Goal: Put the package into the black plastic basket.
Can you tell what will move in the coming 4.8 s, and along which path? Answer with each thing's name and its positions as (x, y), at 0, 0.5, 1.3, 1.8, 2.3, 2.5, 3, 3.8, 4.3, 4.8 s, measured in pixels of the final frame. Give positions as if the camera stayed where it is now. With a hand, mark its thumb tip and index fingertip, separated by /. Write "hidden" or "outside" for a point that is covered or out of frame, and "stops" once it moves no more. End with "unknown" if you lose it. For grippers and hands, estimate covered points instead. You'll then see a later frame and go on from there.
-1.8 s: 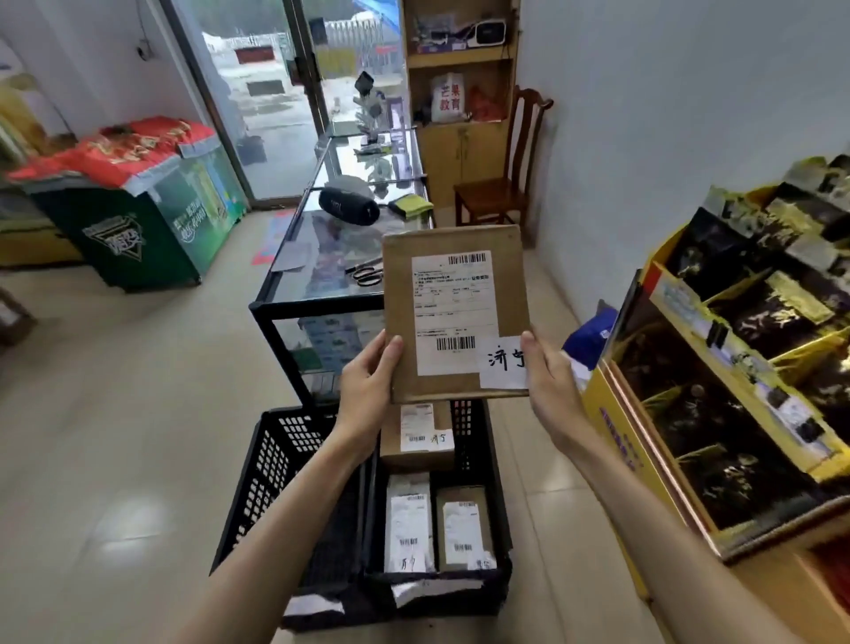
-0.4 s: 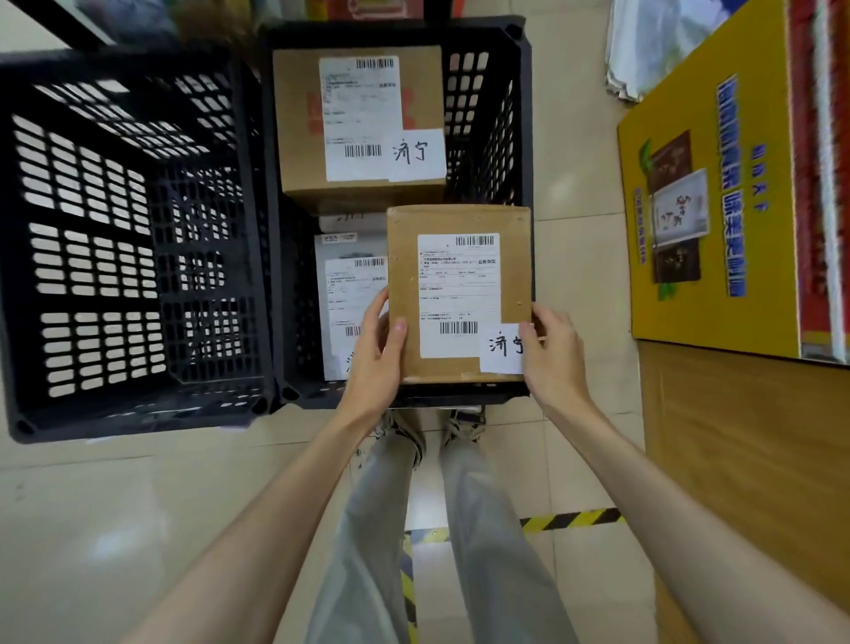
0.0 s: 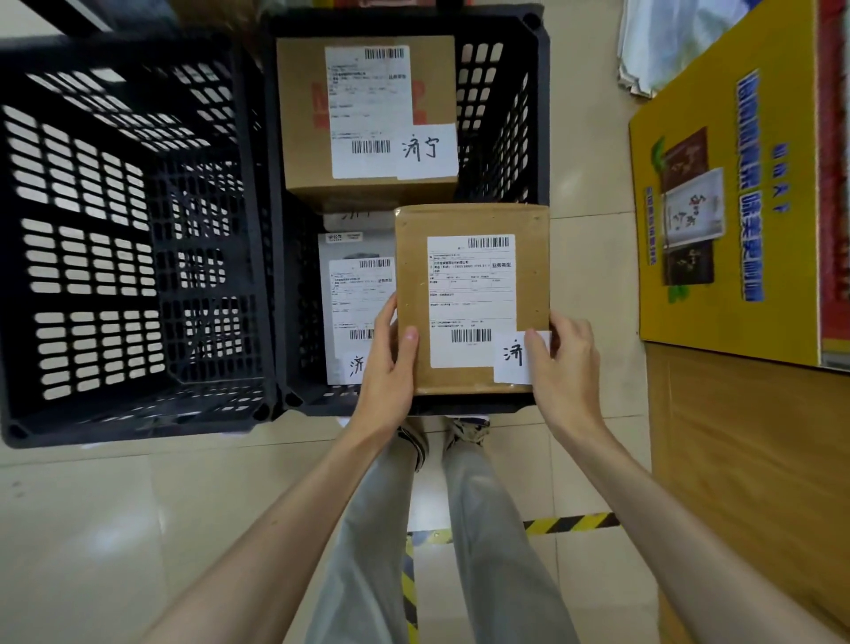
wide brown cardboard package: (473, 299) (460, 289) (467, 290) (483, 326) (483, 326) (483, 326) hidden hidden hidden hidden
left hand: (411, 327)/(397, 294) (405, 316)/(391, 284) (438, 353)/(420, 278) (442, 319)/(427, 264) unknown
right hand: (537, 329)/(537, 315) (512, 320)/(519, 311) (518, 338)/(524, 282) (504, 303)/(517, 256) unknown

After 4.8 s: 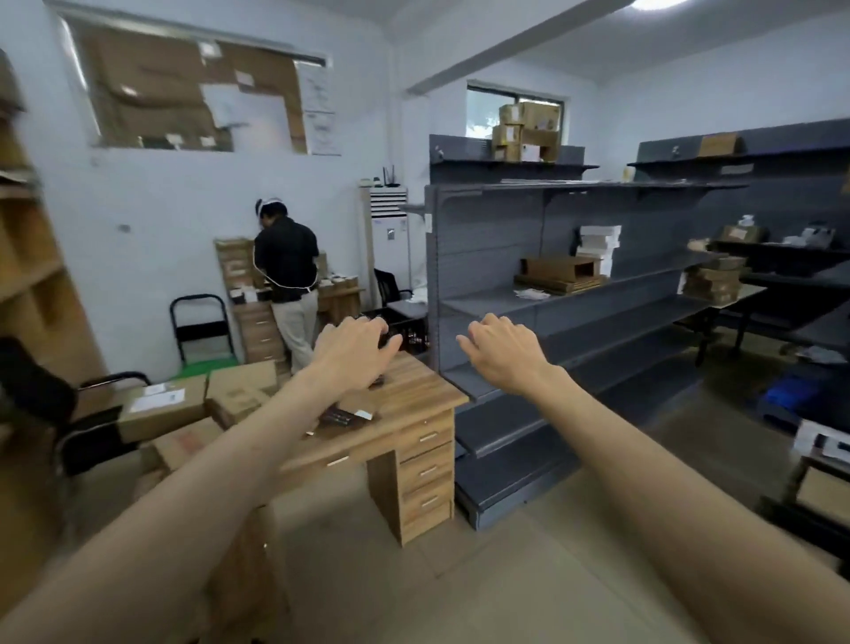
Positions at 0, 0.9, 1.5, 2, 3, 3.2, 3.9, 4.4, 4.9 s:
left hand: (399, 333)/(384, 335) (349, 317)/(335, 326) (335, 285)/(325, 292) (348, 287)/(340, 293) (353, 335)/(348, 335) (352, 345)/(345, 346) (358, 347)/(355, 346) (356, 348)/(353, 349) (347, 349)/(345, 347)
right hand: (461, 332)/(479, 345) (381, 311)/(390, 319) (357, 282)/(365, 287) (363, 283)/(368, 288) (368, 331)/(373, 334) (372, 343)/(376, 347) (372, 342)/(376, 344) (372, 346)/(373, 349) (370, 346)/(370, 351)

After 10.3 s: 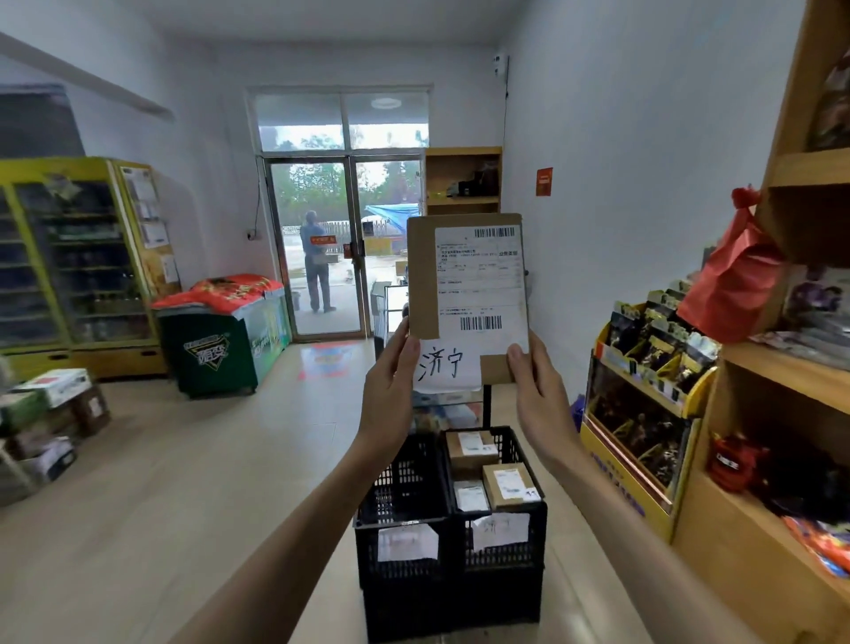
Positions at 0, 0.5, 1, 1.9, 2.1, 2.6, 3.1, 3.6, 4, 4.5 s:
narrow brown cardboard package: (467, 301) (488, 288) (494, 280) (489, 339) (481, 372) (470, 443) (470, 469) (471, 480) stops
left hand: (413, 342)/(417, 315) (449, 316)/(450, 299) (466, 298)/(465, 288) (477, 343)/(471, 344) (469, 377)/(461, 375) (457, 446)/(450, 446) (458, 474)/(453, 471) (458, 486)/(454, 481) (459, 483)/(451, 474) (461, 485)/(454, 473)
right hand: (514, 349)/(510, 323) (521, 319)/(519, 305) (517, 300)/(515, 291) (506, 342)/(504, 346) (498, 373)/(496, 373) (486, 444)/(484, 443) (487, 469)/(485, 470) (487, 480)/(485, 481) (485, 478)/(486, 474) (481, 485)/(480, 473)

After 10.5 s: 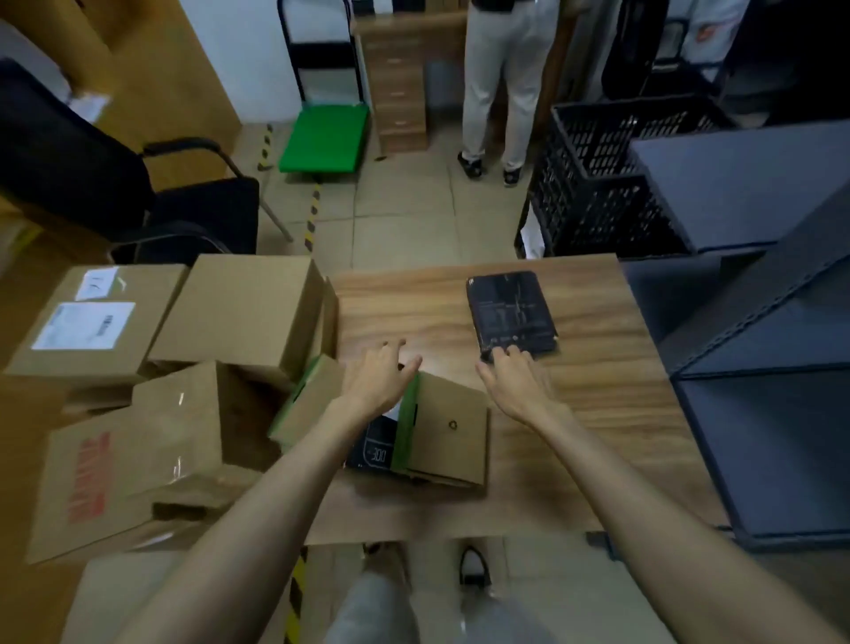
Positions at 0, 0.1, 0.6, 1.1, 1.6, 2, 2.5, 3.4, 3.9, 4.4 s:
flat brown package with green sides: (444, 428) (444, 428) (465, 425) (534, 432) (562, 423) (524, 411) (518, 413) (533, 357) outside outside
left hand: (420, 352)/(403, 335) (418, 375)/(400, 362) (442, 411)/(428, 400) (506, 419)/(501, 419) (551, 412)/(534, 401) (520, 406)/(520, 392) (478, 398)/(479, 380) (487, 361)/(498, 350) outside outside
right hand: (482, 360)/(495, 364) (480, 384)/(491, 390) (492, 420)/(504, 424) (564, 429)/(576, 433) (587, 412)/(606, 410) (539, 405)/(539, 397) (554, 429)/(550, 430) (577, 366)/(580, 354) outside outside

